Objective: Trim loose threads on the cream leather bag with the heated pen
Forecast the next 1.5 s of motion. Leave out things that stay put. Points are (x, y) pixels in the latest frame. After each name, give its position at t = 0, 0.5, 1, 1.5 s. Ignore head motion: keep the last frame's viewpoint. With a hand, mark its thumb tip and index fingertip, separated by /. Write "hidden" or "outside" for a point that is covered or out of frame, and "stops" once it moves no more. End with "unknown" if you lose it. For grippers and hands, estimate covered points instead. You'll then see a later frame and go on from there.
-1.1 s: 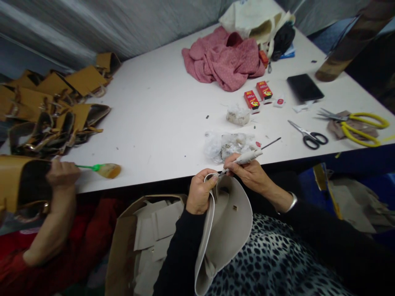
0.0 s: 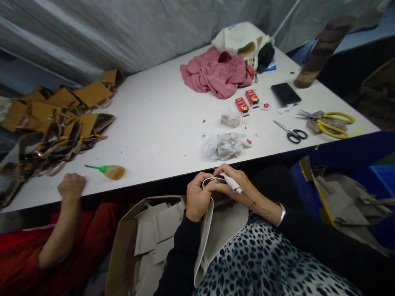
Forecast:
cream leather bag: (220, 224) (222, 222) (217, 221) (234, 211)
white heated pen: (232, 183) (240, 187) (235, 184) (281, 205)
left hand: (216, 182)/(215, 182) (225, 188)/(220, 171) (223, 184)/(221, 168) (220, 185)/(222, 175)
right hand: (210, 188)/(216, 178) (219, 186)/(223, 185) (218, 180)/(222, 179) (255, 188)/(260, 188)

